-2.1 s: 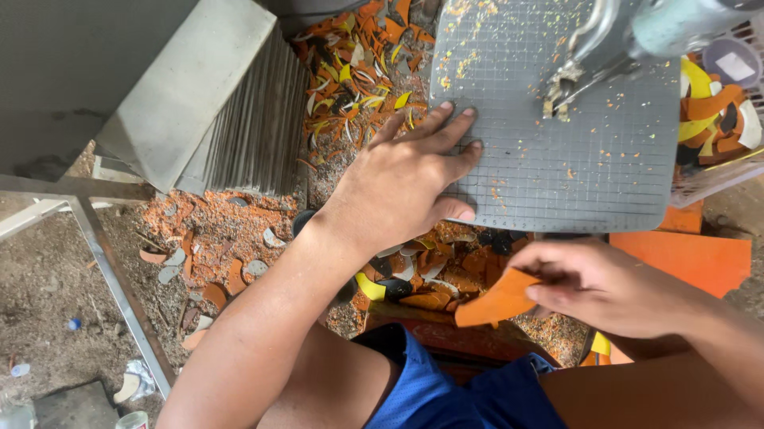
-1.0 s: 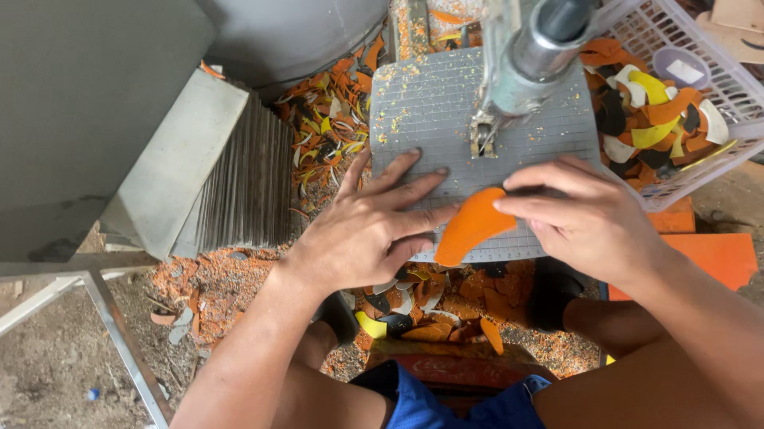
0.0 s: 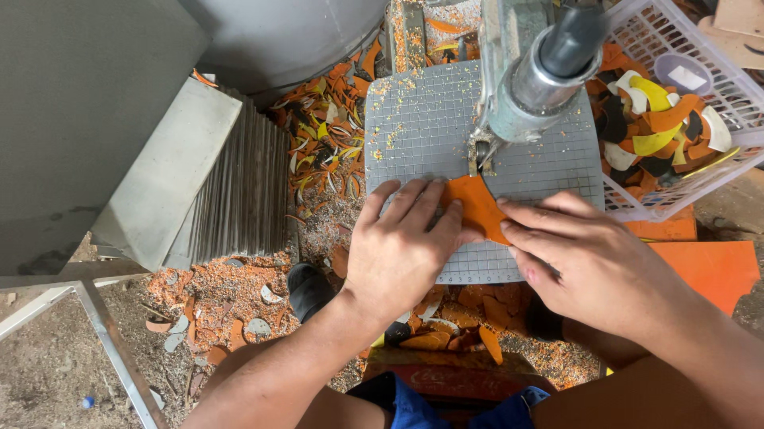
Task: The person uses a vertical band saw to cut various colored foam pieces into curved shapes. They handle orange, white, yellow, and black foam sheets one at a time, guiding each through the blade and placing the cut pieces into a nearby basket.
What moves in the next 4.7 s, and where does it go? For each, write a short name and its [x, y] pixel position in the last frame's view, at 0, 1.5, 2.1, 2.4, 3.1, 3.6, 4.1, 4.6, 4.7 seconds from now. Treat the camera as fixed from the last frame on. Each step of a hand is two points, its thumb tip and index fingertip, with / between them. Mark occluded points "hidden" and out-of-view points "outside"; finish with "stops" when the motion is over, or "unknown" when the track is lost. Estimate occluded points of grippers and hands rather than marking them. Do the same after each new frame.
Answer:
curved orange foam piece: [475, 207] [481, 208] [482, 209] [479, 209] [478, 203] [471, 196] [469, 185] stops
left hand: [475, 234]/[451, 206] [480, 237]/[454, 222] [481, 240]/[452, 223] [468, 237]/[449, 224] [462, 226]/[446, 209] [453, 217]/[438, 199] [455, 206]/[438, 182] [485, 246]/[446, 201] [504, 244]/[454, 197]
right hand: [518, 260]/[506, 232] [521, 252]/[514, 234] [518, 254]/[513, 234] [516, 255]/[510, 234] [507, 246]/[506, 228] [491, 242]/[486, 217] [486, 230]/[487, 212] [518, 217]/[524, 172] [515, 214]/[528, 168]

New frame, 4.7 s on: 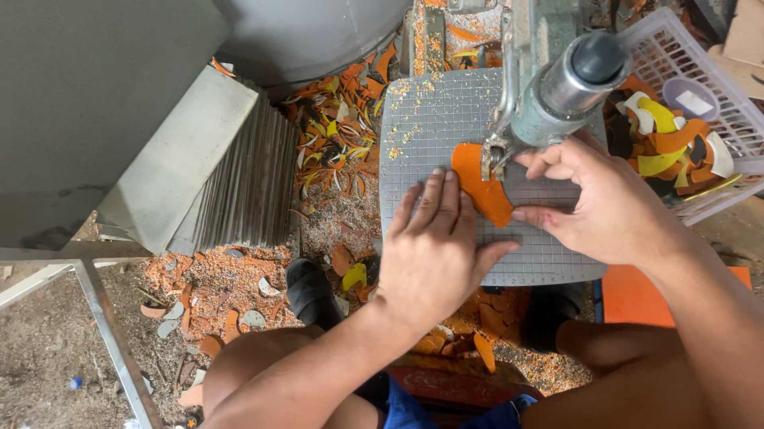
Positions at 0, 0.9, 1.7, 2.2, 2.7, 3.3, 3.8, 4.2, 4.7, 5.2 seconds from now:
curved orange foam piece: [480, 185] [475, 174] [477, 161] [478, 153] [482, 144] [478, 136] [488, 120] [482, 110] [705, 83] [664, 136]
left hand: [508, 244]/[461, 196] [499, 221]/[458, 188] [487, 213]/[456, 176] [481, 209]/[456, 171] [475, 200]/[459, 160] [462, 196]/[464, 169] [454, 171]/[468, 152] [449, 118]/[457, 97] [376, 152]/[370, 144] [395, 250]/[392, 215]
right hand: [519, 217]/[535, 173] [506, 213]/[528, 161] [501, 205]/[522, 155] [499, 205]/[530, 176] [494, 198]/[526, 182] [530, 157]/[530, 138] [530, 144]/[535, 137] [544, 127]/[559, 92] [637, 99]/[636, 74] [480, 296]/[484, 282]

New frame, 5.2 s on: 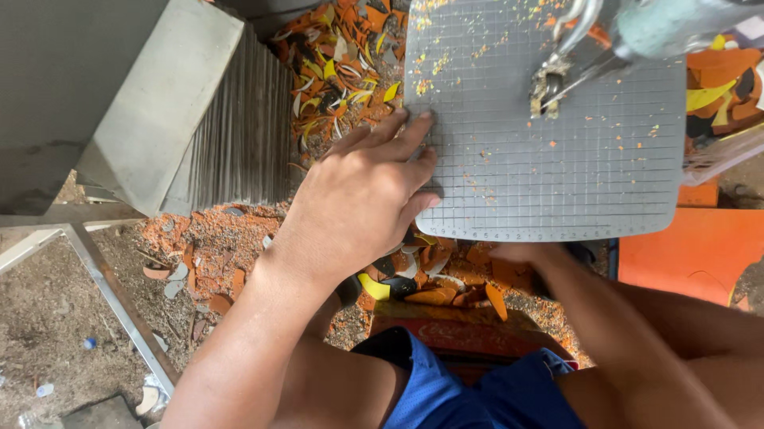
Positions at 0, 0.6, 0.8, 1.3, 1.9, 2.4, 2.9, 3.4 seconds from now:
orange foam piece with pen marks: hidden hidden [457, 273] [525, 292] [551, 186] [532, 188] [545, 216] [574, 178]
left hand: [432, 202]/[427, 161] [429, 211]/[427, 171] [429, 210]/[427, 173] [431, 196]/[424, 169] [441, 186]/[438, 160] [476, 228]/[491, 199] [466, 232]/[493, 208] [466, 227]/[474, 203]
right hand: [495, 249]/[498, 234] [453, 270]/[463, 266] [459, 268]/[451, 246] [549, 293]/[525, 253] [624, 204]/[622, 198] [559, 230]/[558, 190] [533, 259]/[544, 184] [590, 257]/[625, 169]

